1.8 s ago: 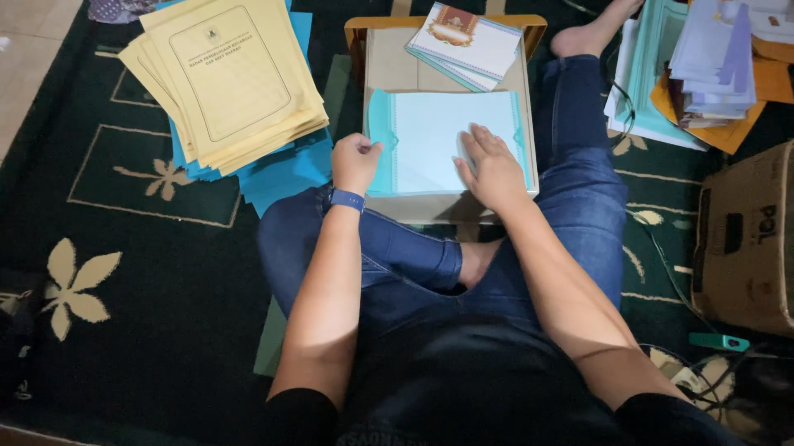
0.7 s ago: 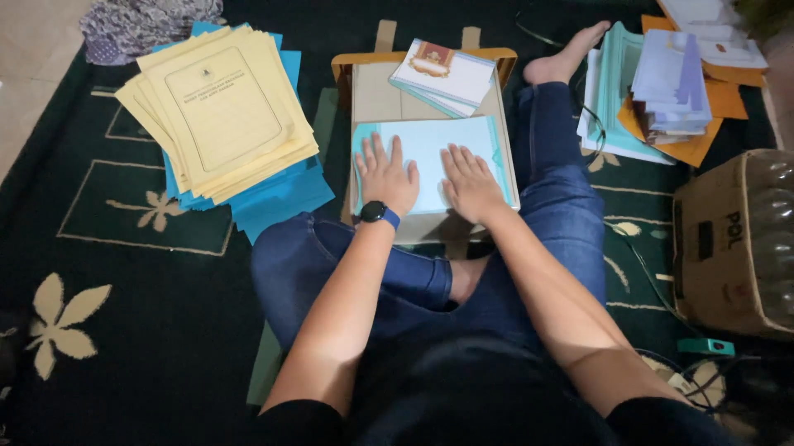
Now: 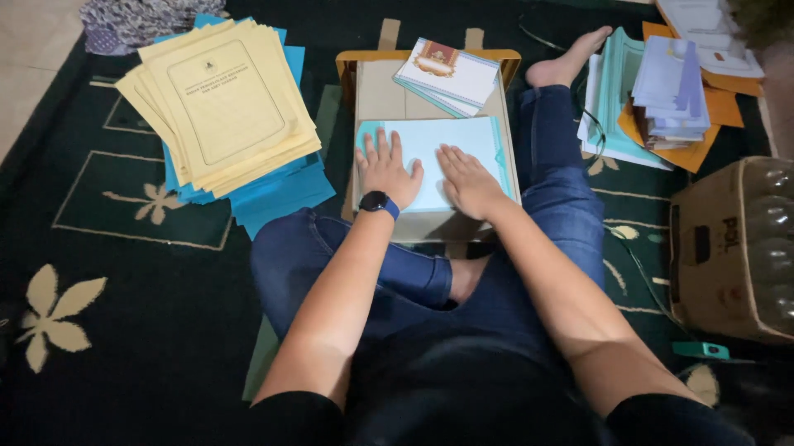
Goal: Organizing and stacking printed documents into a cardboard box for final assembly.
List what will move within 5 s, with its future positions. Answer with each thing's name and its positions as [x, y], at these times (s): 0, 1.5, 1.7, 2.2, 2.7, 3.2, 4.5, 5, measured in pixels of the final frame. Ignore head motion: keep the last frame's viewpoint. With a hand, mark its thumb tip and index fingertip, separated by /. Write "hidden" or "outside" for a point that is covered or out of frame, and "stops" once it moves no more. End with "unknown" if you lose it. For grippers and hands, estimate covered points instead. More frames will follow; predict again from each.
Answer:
folded invitation card with teal border: [452, 72] [442, 51] [453, 65] [428, 127] [416, 132] [446, 161] stops
left hand: [416, 163]/[391, 133] [412, 156]/[389, 131] [403, 157]/[389, 137] [400, 147]/[399, 142] [398, 150]/[396, 145] [390, 156]/[390, 158] [393, 156]/[382, 142] [364, 165]/[350, 138]
right hand: [446, 182]/[442, 150] [476, 84]/[474, 79] [488, 115]/[482, 107] [462, 164]/[467, 145] [435, 158]/[443, 141] [459, 169]/[469, 144] [445, 178]/[442, 150] [444, 177]/[441, 150]

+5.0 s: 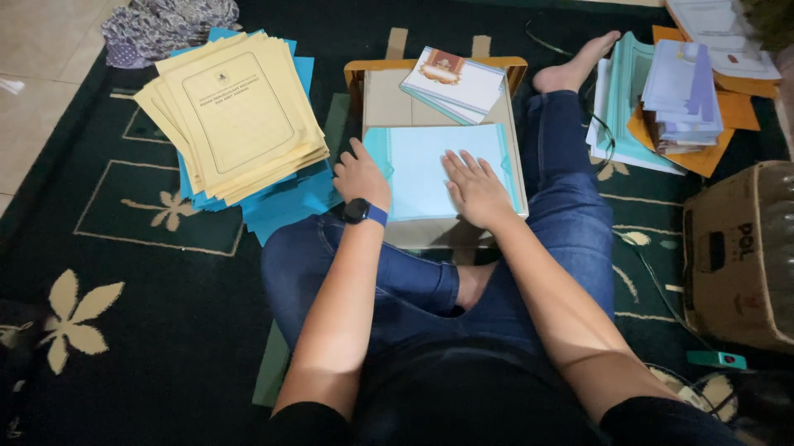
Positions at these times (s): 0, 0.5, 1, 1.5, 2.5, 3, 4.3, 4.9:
folded invitation card with teal border: [444, 171] [438, 172] [429, 177] [429, 177] [429, 177] [429, 177] hidden hidden
folded invitation card with teal border: [457, 79] [457, 79] [457, 79] [457, 79] [448, 72] [445, 118] [460, 164] [455, 170]
left hand: [371, 172]/[357, 146] [412, 165]/[392, 139] [411, 163]/[394, 136] [412, 168]/[399, 137] [412, 169]/[397, 138] [404, 151]/[403, 148] [398, 169]/[406, 152] [393, 168]/[405, 166]
right hand: [449, 184]/[446, 157] [452, 190]/[447, 162] [438, 173]/[441, 145] [436, 169]/[440, 140] [474, 104]/[464, 80] [476, 150]/[468, 163] [507, 190]/[511, 175] [469, 231]/[466, 178]

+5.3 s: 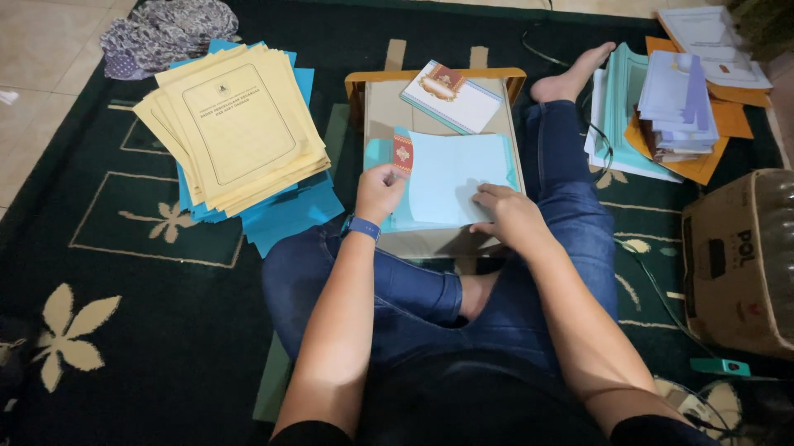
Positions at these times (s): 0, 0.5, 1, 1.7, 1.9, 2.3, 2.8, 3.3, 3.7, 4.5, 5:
folded invitation card with teal border: [453, 97] [453, 97] [453, 97] [453, 97] [453, 97] [453, 97] [453, 97] [453, 97] [448, 97] [439, 155] [453, 177]
left hand: [400, 180]/[406, 178] [398, 186]/[397, 188] [410, 189]/[385, 156] [407, 172]/[388, 148] [403, 166]/[386, 141] [413, 174]/[398, 147] [428, 182]/[412, 153] [418, 177]/[398, 148] [415, 175]/[395, 146] [398, 165]/[397, 155] [403, 162]/[400, 156]
right hand: [474, 231]/[476, 196] [455, 185]/[455, 164] [454, 187]/[453, 159] [456, 189]/[453, 159] [458, 201]/[453, 171] [444, 166]/[440, 137] [445, 191]/[447, 160] [465, 155]/[465, 151] [463, 124]/[496, 85] [416, 216]/[419, 193] [441, 203]/[450, 175]

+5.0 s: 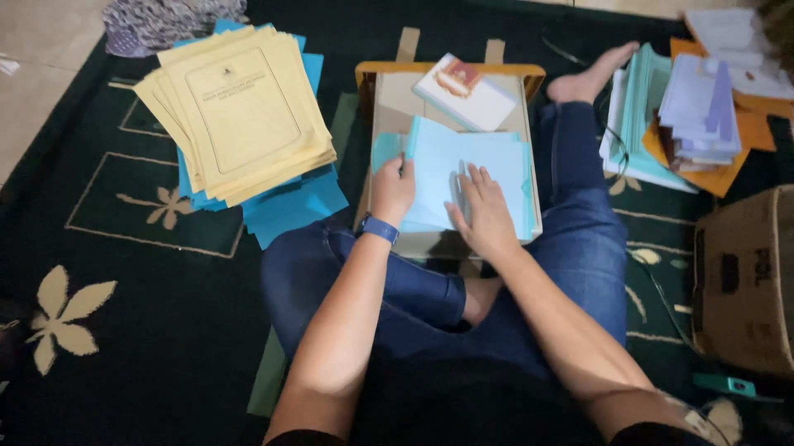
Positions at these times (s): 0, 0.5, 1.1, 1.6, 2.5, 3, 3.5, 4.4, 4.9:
left hand: [412, 160]/[409, 153] [395, 168]/[388, 169] [396, 170]/[386, 174] [448, 200]/[440, 178] [422, 175]/[399, 146] [425, 174]/[402, 145] [426, 174]/[403, 140] stops
right hand: [450, 206]/[462, 177] [488, 184]/[487, 162] [472, 196]/[472, 170] [459, 202]/[459, 168] [448, 173]/[453, 143] [454, 190]/[458, 159] [445, 170]/[452, 140] [459, 131]/[482, 105] [458, 129]/[476, 102]

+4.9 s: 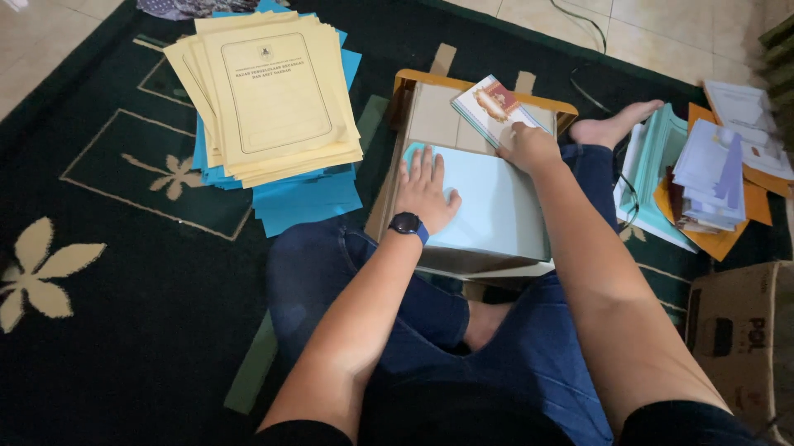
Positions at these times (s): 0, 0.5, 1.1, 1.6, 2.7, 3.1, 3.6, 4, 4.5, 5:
folded invitation card with teal border: [499, 114] [502, 117] [500, 103] [465, 185] [465, 199] [454, 194] [455, 195] [457, 186] [488, 199] [488, 201]
left hand: [453, 190]/[436, 152] [453, 189]/[436, 153] [450, 191]/[442, 164] [439, 190]/[432, 174] [427, 187]/[420, 183] [420, 185]/[412, 175] [418, 188]/[409, 159] [415, 195]/[421, 168] stops
right hand: [493, 154]/[514, 130] [513, 148]/[550, 119] [521, 149]/[529, 145] [473, 231]/[477, 217] [448, 250]/[450, 208] [445, 234]/[467, 203] [442, 237]/[474, 201] [435, 228]/[434, 200] [531, 216]/[540, 214] [533, 216]/[554, 203]

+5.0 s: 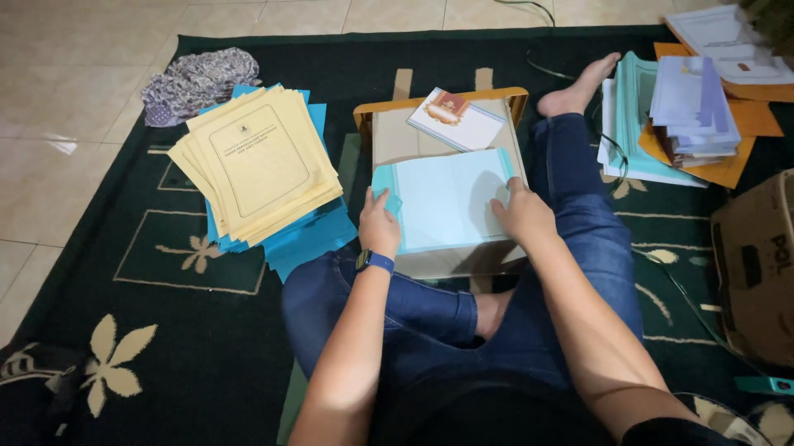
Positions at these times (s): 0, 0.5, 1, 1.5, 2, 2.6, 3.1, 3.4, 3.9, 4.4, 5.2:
left hand: [385, 211]/[387, 189] [387, 213]/[390, 189] [398, 207]/[399, 188] [434, 207]/[424, 181] [435, 205]/[423, 179] [431, 202]/[412, 177] [430, 203]/[412, 177] [431, 203]/[412, 177] [430, 201]/[408, 175] stops
right hand: [494, 201]/[512, 183] [483, 217]/[500, 178] [464, 254]/[456, 200] [452, 220]/[450, 192] [439, 187]/[444, 161] stops

